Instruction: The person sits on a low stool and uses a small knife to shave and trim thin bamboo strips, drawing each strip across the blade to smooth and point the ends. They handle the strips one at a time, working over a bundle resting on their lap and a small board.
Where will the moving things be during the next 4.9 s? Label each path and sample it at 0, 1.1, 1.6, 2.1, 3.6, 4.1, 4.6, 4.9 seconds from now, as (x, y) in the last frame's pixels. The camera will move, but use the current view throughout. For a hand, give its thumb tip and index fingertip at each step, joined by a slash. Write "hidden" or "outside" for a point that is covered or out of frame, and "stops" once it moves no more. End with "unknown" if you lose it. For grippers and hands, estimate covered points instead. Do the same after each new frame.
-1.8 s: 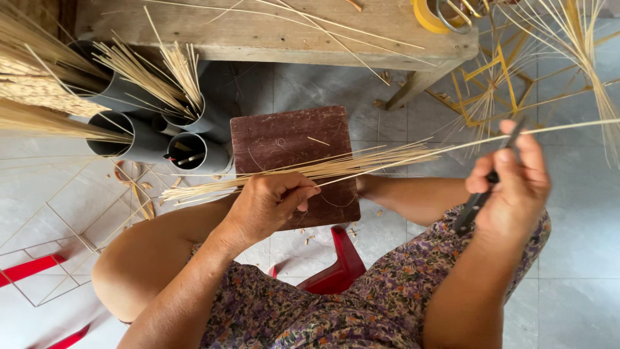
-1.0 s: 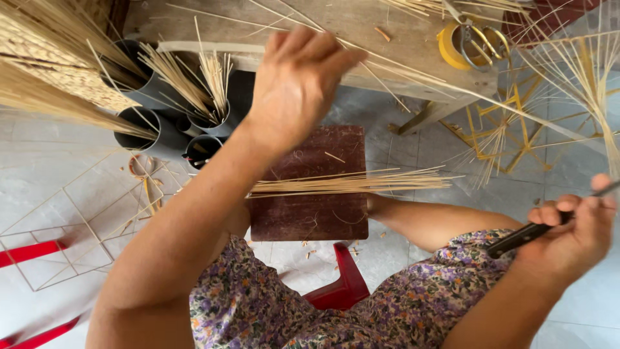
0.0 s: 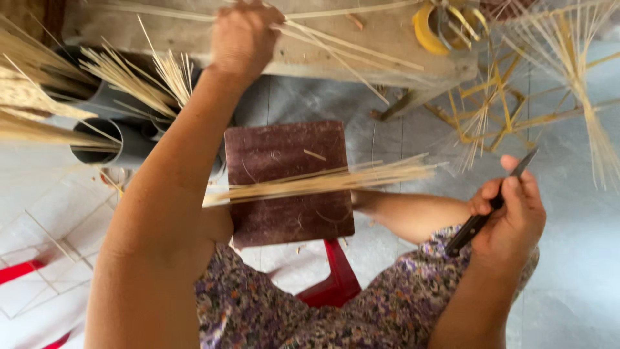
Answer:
small black-handled knife: (494, 203) (469, 199) (454, 201) (383, 206) (464, 207) (442, 210) (411, 214) (353, 224)
thin bamboo strip: hidden hidden (322, 109) (379, 161) (333, 201) (411, 190) (397, 184) (386, 147)
left hand: (297, 37)/(302, 29) (303, 155)/(303, 151) (315, 105)/(330, 92) (358, 161)/(354, 157) (308, 225)/(317, 227) (309, 227)/(317, 226) (306, 224)/(312, 230) (305, 216)/(316, 223)
right hand: (512, 179)/(509, 162) (488, 173)/(484, 155) (470, 172)/(461, 156) (381, 181)/(377, 152) (466, 180)/(465, 157) (444, 185)/(439, 163) (406, 192)/(397, 171) (355, 228)/(362, 186)

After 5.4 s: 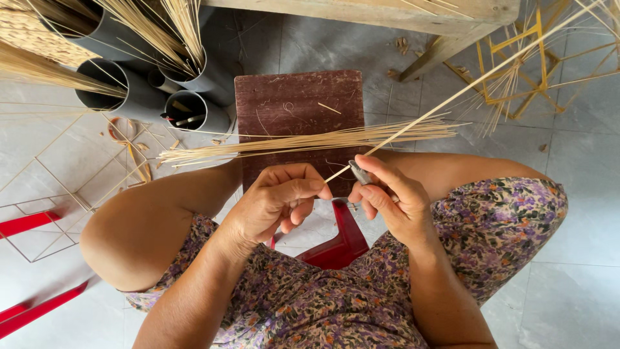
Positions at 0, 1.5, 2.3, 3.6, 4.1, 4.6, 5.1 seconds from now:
small black-handled knife: (373, 187) (370, 191) (385, 195) (459, 181) (377, 198) (378, 193) (382, 197)
thin bamboo strip: (436, 109) (298, 106) (349, 173) (340, 160) (346, 163) (352, 171) (355, 172)
left hand: (315, 182)/(322, 196) (317, 160)/(328, 141) (338, 186)/(343, 181) (336, 173)/(339, 162) (343, 178)/(342, 157) (349, 185)/(349, 169) (350, 186)/(353, 180)
right hand: (365, 191)/(363, 158) (368, 195)/(349, 168) (378, 182)/(368, 155) (459, 169)/(486, 125) (372, 190)/(390, 140) (374, 182)/(380, 148) (381, 186)/(381, 155)

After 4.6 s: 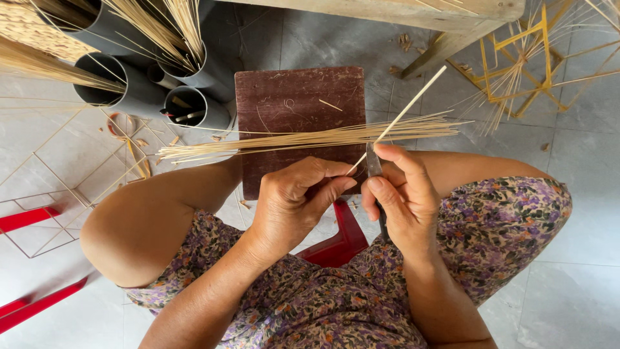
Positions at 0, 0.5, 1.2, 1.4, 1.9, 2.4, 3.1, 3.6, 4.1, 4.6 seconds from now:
small black-handled knife: (379, 191) (383, 195) (371, 209) (370, 238) (365, 196) (436, 175) (446, 172) (401, 188) (364, 200) (443, 179)
thin bamboo strip: (353, 169) (355, 170) (347, 166) (330, 151) (345, 165) (344, 169) (350, 180) (347, 179) (353, 169) (345, 169)
left hand: (349, 183)/(350, 167) (350, 184)/(354, 178) (341, 176)/(347, 173) (327, 166)/(332, 157) (341, 176)/(341, 166) (344, 181)/(345, 177) (346, 191)/(347, 187) (339, 191)/(341, 185) (341, 186)/(340, 178) (341, 181)/(342, 175)
right hand: (374, 180)/(382, 146) (382, 185)/(382, 153) (366, 207)/(358, 177) (372, 236)/(351, 215) (365, 199)/(370, 149) (430, 160)/(448, 118) (450, 152)/(446, 118) (401, 168)/(389, 141) (362, 191)/(350, 161) (446, 156)/(438, 120)

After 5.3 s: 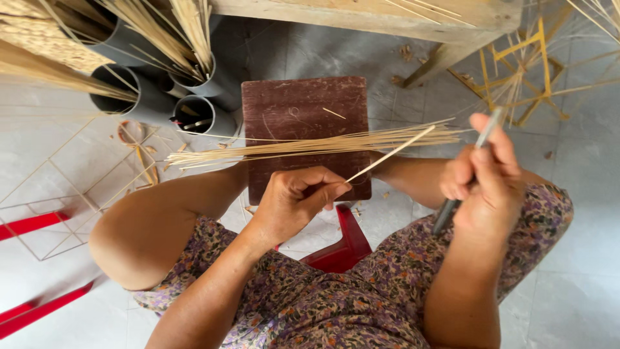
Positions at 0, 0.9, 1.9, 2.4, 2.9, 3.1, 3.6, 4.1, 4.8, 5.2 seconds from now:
small black-handled knife: (468, 174) (437, 175) (425, 174) (415, 174) (406, 175) (400, 176) (352, 191) (424, 170) (410, 162) (457, 158)
thin bamboo strip: (349, 180) (125, 37) hidden hidden hidden hidden hidden hidden hidden hidden
thin bamboo strip: hidden hidden hidden hidden (239, 115) (230, 104) (359, 87) (438, 128) (360, 138) (273, 171)
left hand: (342, 190)/(348, 188) (124, 13)/(121, 11) (279, 124)/(278, 123) (272, 122)/(274, 119) (242, 102)/(248, 104) (228, 100)/(226, 97) (265, 143)/(268, 138) (285, 174)/(291, 171) (171, 169)/(179, 161) outside
right hand: (470, 153)/(464, 124) (441, 151)/(432, 133) (434, 153)/(423, 144) (419, 152)/(409, 143) (408, 152)/(397, 144) (398, 154)/(386, 144) (343, 176)/(341, 140) (429, 147)/(426, 125) (427, 134)/(426, 111) (478, 132)/(487, 103)

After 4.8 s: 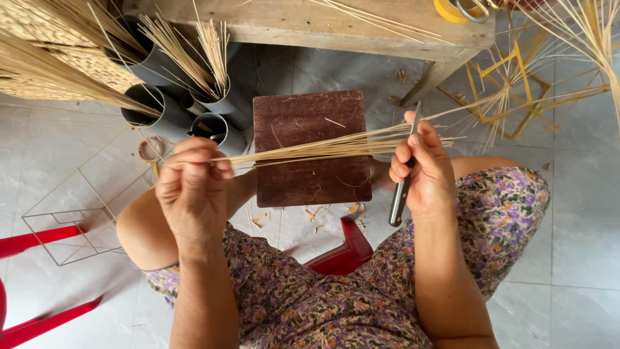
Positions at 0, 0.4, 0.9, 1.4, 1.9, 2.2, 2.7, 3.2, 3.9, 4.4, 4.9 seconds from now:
small black-handled knife: (407, 165) (450, 158) (473, 170) (367, 224) (377, 237) (409, 280) (394, 277) (397, 283) (409, 292) (430, 303) (436, 303)
thin bamboo strip: (358, 139) (280, 169) (209, 233) (170, 251) (300, 251) (358, 237) (371, 235) (372, 235) (372, 249) (376, 268) (377, 273)
left hand: (191, 163)/(197, 157) outside/(10, 238) outside outside (293, 232)/(289, 225) (361, 233)/(359, 224) (365, 236)/(365, 228) (365, 238)/(366, 229) (370, 257)/(370, 245) (374, 271)/(375, 260) (377, 276)/(377, 263)
right hand: (421, 138)/(418, 117) (466, 132)/(472, 106) (485, 140)/(492, 118) (359, 198)/(345, 177) (368, 223)/(349, 196) (426, 275)/(401, 208) (405, 276)/(382, 213) (408, 282)/(383, 219) (418, 286)/(387, 232) (438, 298)/(395, 248) (440, 300)/(396, 254)

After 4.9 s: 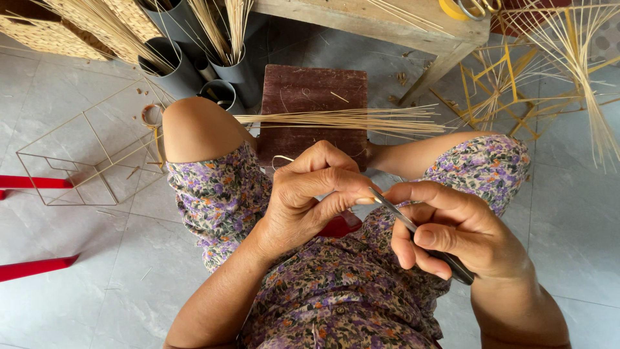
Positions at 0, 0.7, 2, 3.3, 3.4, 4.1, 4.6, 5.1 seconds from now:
small black-handled knife: (419, 236) (420, 235) (408, 221) (407, 215) (402, 217) (394, 205) (386, 210) (378, 205)
thin bamboo strip: (369, 200) (369, 200) (367, 191) (368, 182) (369, 182) (368, 167) (365, 168) (362, 164)
left hand: (369, 203)/(371, 190) (370, 203)/(373, 192) (362, 193)/(365, 181) (362, 187)/(368, 180) (361, 187)/(368, 180) (366, 171)/(365, 162) (367, 170)/(361, 162) (364, 167)/(359, 157)
right hand: (424, 232)/(387, 193) (423, 232)/(388, 196) (411, 213)/(381, 184) (420, 207)/(378, 162) (416, 208)/(376, 163) (411, 201)/(380, 157) (400, 204)/(372, 155) (390, 202)/(373, 155)

